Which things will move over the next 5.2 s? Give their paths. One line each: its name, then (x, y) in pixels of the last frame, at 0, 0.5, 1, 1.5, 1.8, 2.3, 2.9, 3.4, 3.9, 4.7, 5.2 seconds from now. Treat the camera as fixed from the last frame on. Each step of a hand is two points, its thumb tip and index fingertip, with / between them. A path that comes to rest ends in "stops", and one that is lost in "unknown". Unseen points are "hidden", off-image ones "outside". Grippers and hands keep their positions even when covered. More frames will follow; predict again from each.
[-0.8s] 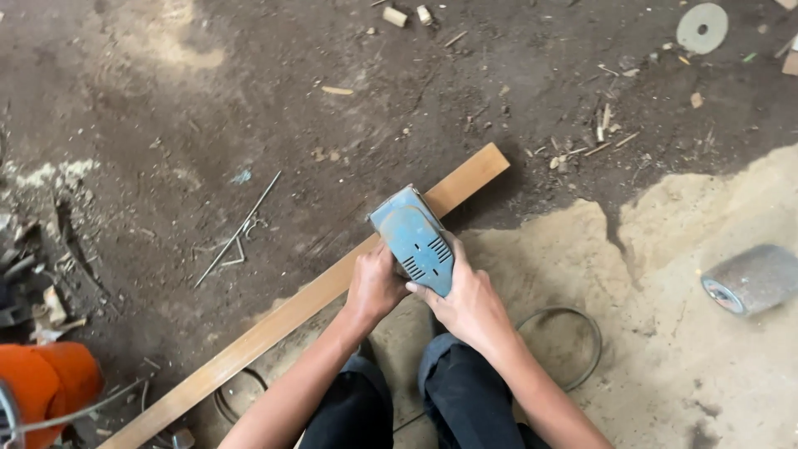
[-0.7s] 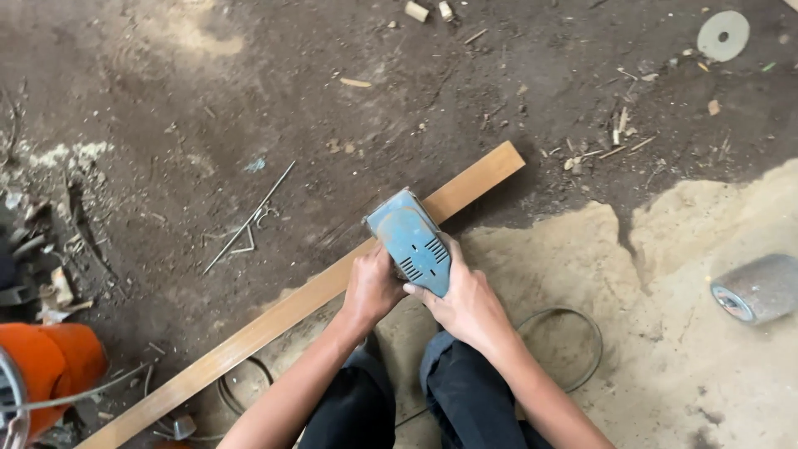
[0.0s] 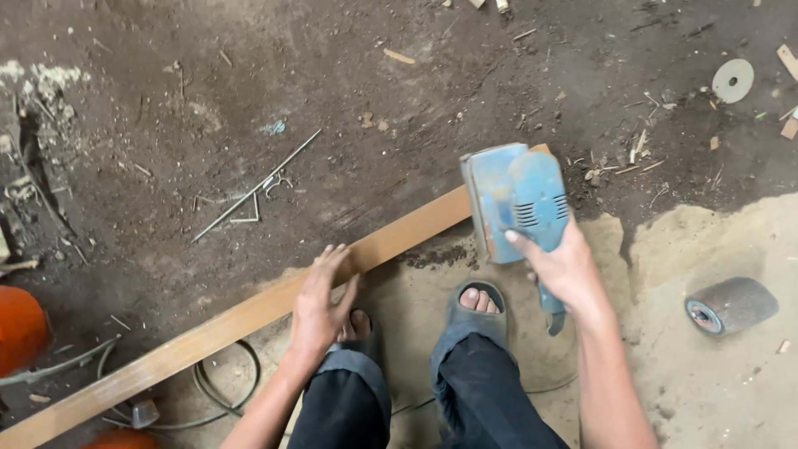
blue electric sander: (520, 203) (445, 219) (434, 218) (476, 208) (509, 201) (501, 221) (517, 223) (514, 218) (512, 185) (520, 145) (533, 123)
long wooden plank: (277, 301) (286, 299) (291, 295) (284, 296) (287, 294) (291, 292) (295, 290) (295, 291) (297, 289) stops
left hand: (358, 279)/(349, 249) (349, 290)/(336, 258) (343, 287)/(328, 253) stops
right hand: (508, 236)/(536, 213) (449, 256)/(475, 224) (434, 261)/(470, 220) (467, 240)/(505, 210) (506, 228)/(540, 211) (494, 257)/(534, 223) (508, 259)/(550, 224) (502, 251)/(546, 219) (501, 220)/(543, 191) (506, 177)/(550, 150) (526, 146)/(566, 124)

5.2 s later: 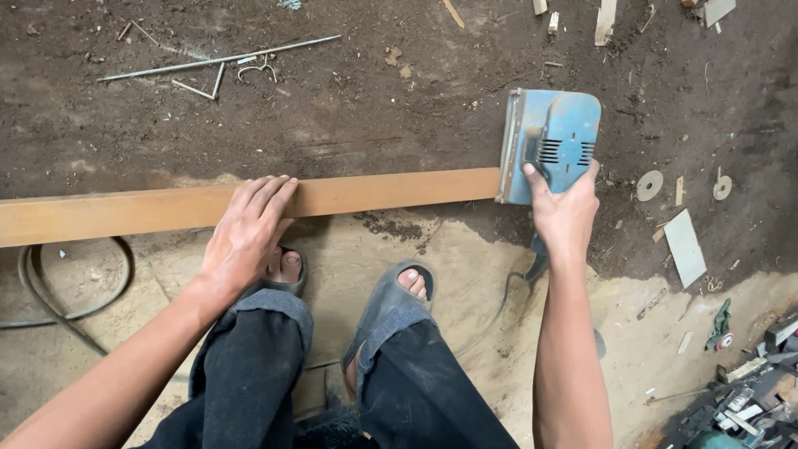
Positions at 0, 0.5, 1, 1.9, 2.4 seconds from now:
blue electric sander: (551, 146) (551, 154) (554, 147) (589, 154) (527, 171)
right hand: (538, 164)/(574, 161) (538, 171)/(571, 171) (540, 165)/(578, 161) (571, 166)/(611, 166) (507, 197)/(545, 186)

